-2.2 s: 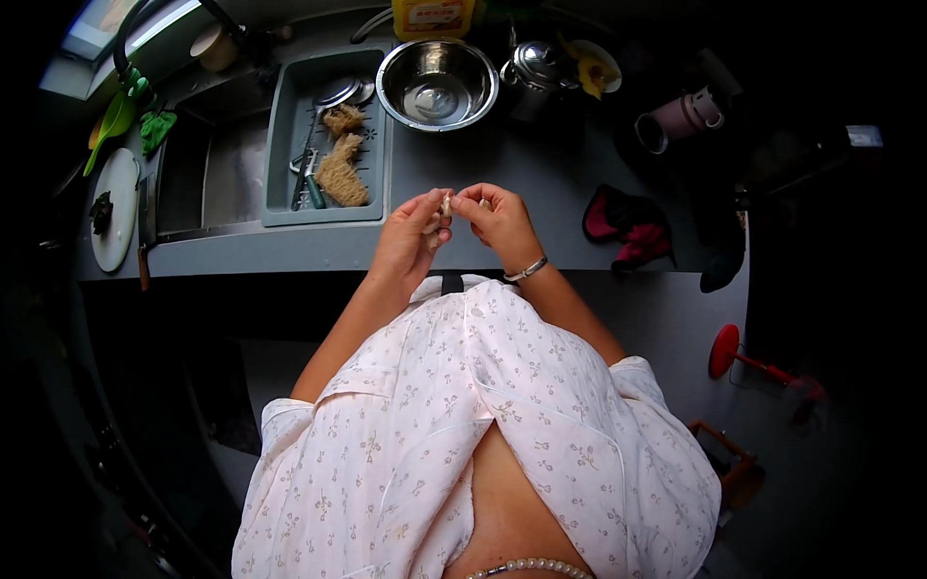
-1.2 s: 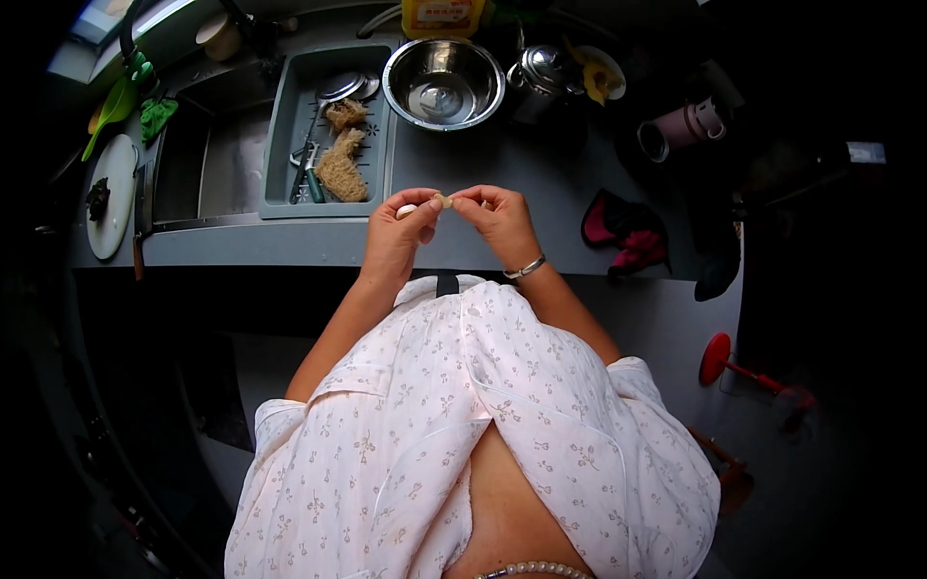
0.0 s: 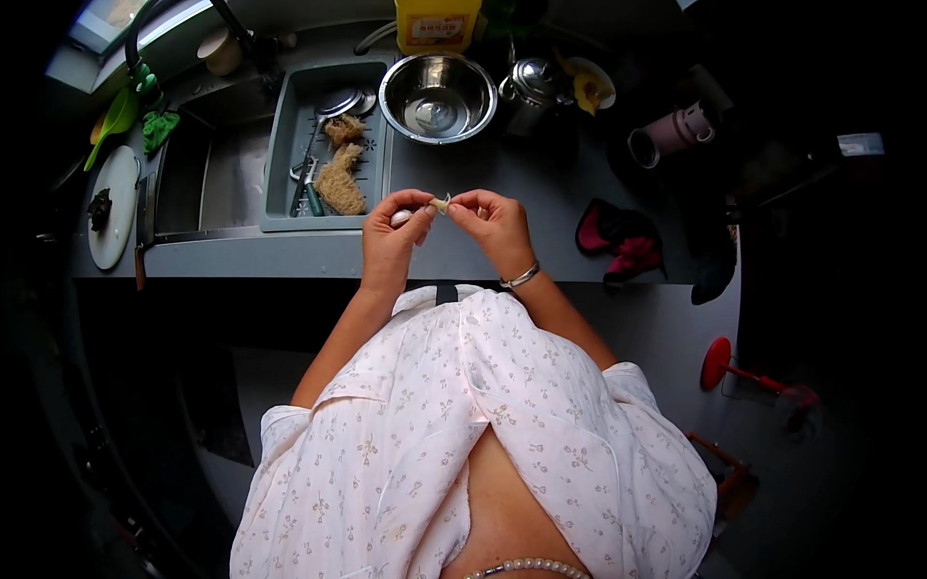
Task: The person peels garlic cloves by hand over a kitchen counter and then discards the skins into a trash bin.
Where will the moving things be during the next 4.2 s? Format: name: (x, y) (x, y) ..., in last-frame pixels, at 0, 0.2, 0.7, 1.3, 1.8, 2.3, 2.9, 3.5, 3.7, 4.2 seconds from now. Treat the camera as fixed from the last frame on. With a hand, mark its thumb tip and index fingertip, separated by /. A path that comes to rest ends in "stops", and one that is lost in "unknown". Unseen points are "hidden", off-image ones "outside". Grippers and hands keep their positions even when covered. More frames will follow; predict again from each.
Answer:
garlic cloves: (440, 206) (441, 207) (446, 205) (440, 204) (443, 200) (442, 199) (448, 192) (445, 201) (448, 204) (450, 189)
left hand: (433, 210)/(430, 202) (435, 206)/(430, 200) (437, 207)/(442, 192) (434, 201)/(435, 197) (436, 199)/(434, 193) (439, 204)/(433, 188) (444, 196)/(447, 182) (443, 206)/(437, 196) (446, 209)/(441, 201) (447, 194)/(447, 184)
right hand: (451, 209)/(453, 207) (454, 207)/(457, 202) (466, 196)/(460, 197) (467, 194)/(467, 191) (456, 198)/(455, 197) (457, 200)/(458, 198) (460, 198)/(460, 192) (454, 200)/(454, 199) (455, 203)/(458, 204) (466, 186)/(462, 192)

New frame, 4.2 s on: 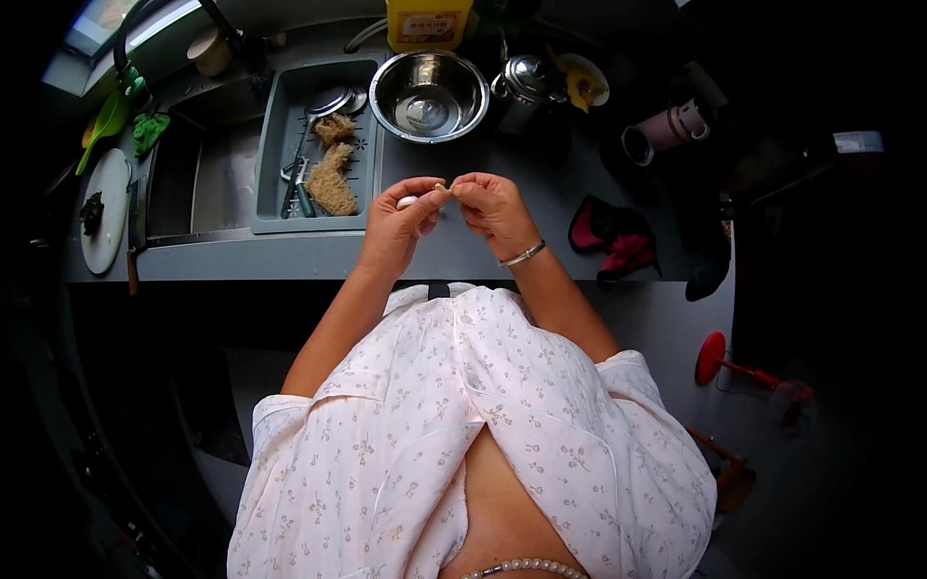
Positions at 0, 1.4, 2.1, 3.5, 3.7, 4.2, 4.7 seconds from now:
garlic cloves: (442, 190) (446, 194) (443, 196) (431, 189) (430, 197) (461, 192) (454, 178)
left hand: (439, 195)/(439, 184) (442, 205)/(439, 196) (441, 200)/(435, 195) (420, 191)/(429, 176) (425, 197)/(427, 176) (420, 196)/(422, 187) (429, 194)/(424, 187)
right hand: (458, 187)/(454, 193) (452, 192)/(453, 198) (445, 195)/(449, 196) (476, 172)/(466, 180) (469, 179)/(463, 181) (466, 178)/(444, 171) (467, 173)/(455, 160)

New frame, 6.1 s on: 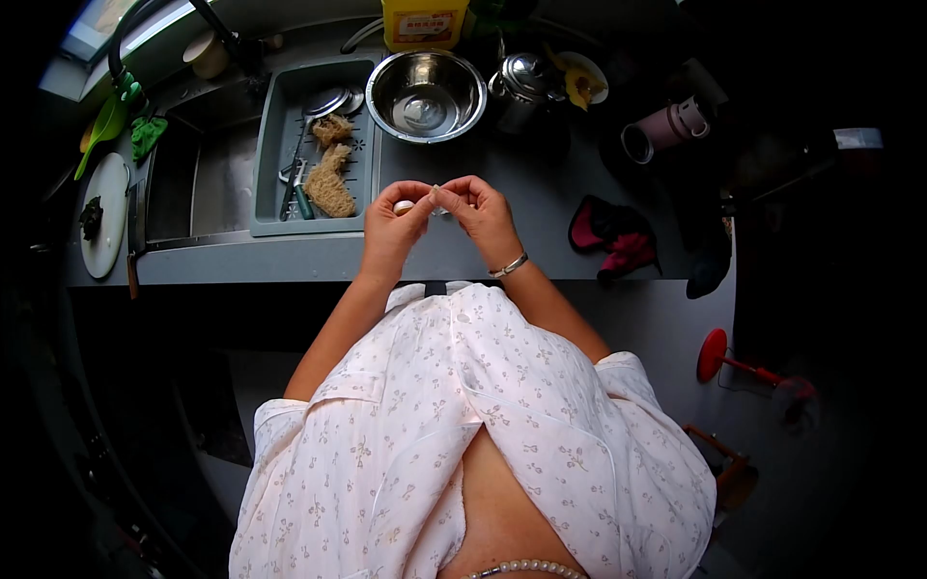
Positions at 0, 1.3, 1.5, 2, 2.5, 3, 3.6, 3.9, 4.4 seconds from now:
garlic cloves: (436, 193) (435, 200) (437, 203) (441, 211) (435, 197) (429, 195) (423, 205) stops
right hand: (443, 190)/(442, 194) (442, 200)/(443, 198) (443, 203)/(447, 204) (442, 213)/(451, 216) (447, 202)/(449, 198) (460, 182)/(452, 187) (440, 204)/(442, 202) (442, 199)/(443, 199) (460, 182)/(459, 182)

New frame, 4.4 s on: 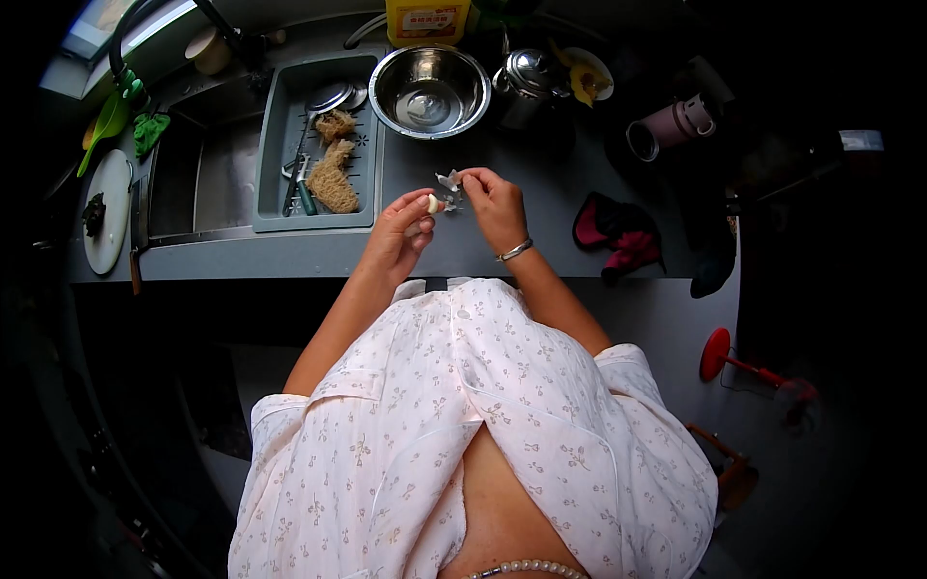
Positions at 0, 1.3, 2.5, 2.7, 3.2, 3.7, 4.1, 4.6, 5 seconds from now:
garlic cloves: (432, 204) (428, 228) (442, 192) (442, 195) (442, 191) (446, 191) (439, 190) (434, 189) (442, 194)
left hand: (425, 197)/(433, 192) (412, 180)/(441, 188) (436, 197)/(435, 188) (444, 203)/(441, 193) (442, 205)/(434, 191) (446, 203)/(439, 196) (429, 193)/(429, 187) (433, 195)/(427, 184) (439, 204)/(431, 189)
right hand: (463, 179)/(463, 178) (432, 218)/(431, 205) (458, 194)/(454, 189) (454, 194)/(451, 189) (457, 193)/(455, 198) (459, 191)/(459, 198) (457, 196)/(454, 202) (449, 195)/(454, 191) (456, 189)/(452, 193)

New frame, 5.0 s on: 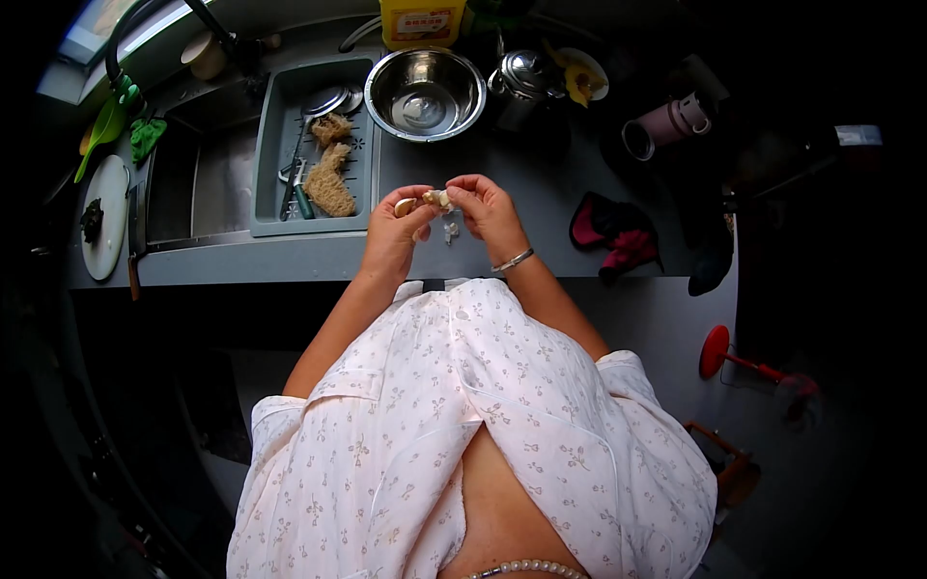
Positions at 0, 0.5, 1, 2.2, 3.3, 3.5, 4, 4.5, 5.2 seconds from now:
garlic cloves: (439, 197) (448, 197) (429, 201) (417, 210) (432, 204) (433, 203) (430, 204) (436, 198) (452, 198)
left hand: (437, 206)/(428, 192) (432, 209)/(423, 194) (424, 204)/(419, 196) (411, 196)/(422, 183) (422, 201)/(426, 203) (424, 200)/(427, 205) (424, 206)/(422, 209) (431, 202)/(432, 204) (446, 206)/(441, 201)
right hand: (453, 191)/(449, 196) (458, 186)/(449, 201) (472, 197)/(459, 196) (463, 191)/(461, 195) (439, 211)/(444, 202) (440, 212)/(444, 205) (433, 212)/(437, 210) (446, 196)/(437, 202) (465, 189)/(448, 195)

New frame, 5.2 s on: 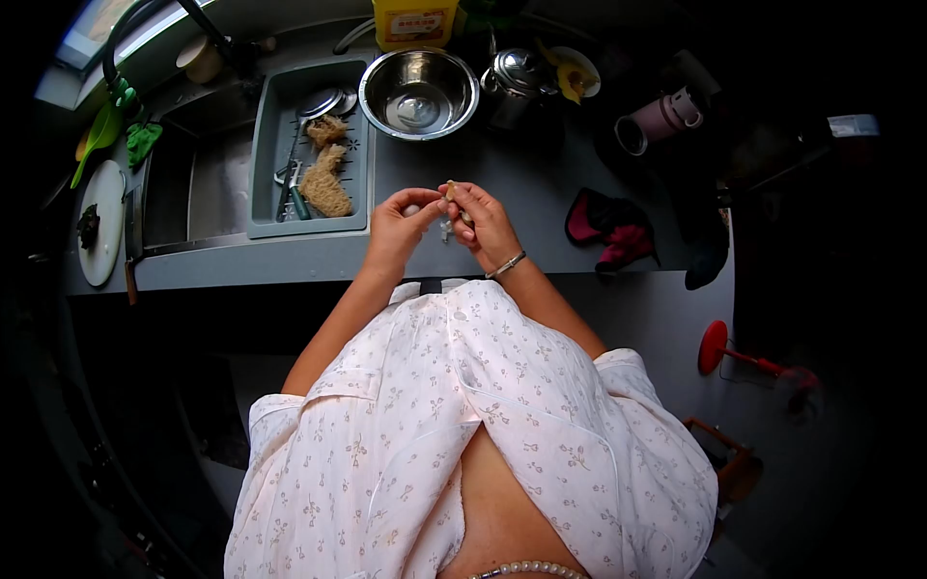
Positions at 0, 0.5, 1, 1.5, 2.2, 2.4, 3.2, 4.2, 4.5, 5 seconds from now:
garlic cloves: (449, 194) (439, 192) (439, 199) (437, 199) (463, 205) (456, 203) (474, 218) (436, 204) (432, 209) (416, 203)
left hand: (443, 202)/(438, 198) (435, 204)/(432, 204) (429, 204)/(427, 204) (429, 206)/(429, 205) (426, 195)/(424, 199) (442, 196)/(439, 197) (427, 200)/(433, 196) (427, 204)/(435, 201) (430, 210)/(435, 207) (410, 198)/(416, 194)
right hand: (462, 185)/(446, 191) (451, 193)/(441, 200) (449, 191)/(440, 205) (443, 198)/(439, 200) (471, 186)/(450, 187) (465, 188)/(445, 188) (477, 193)/(463, 204) (442, 203)/(444, 205) (442, 205)/(447, 208) (453, 199)/(456, 197)

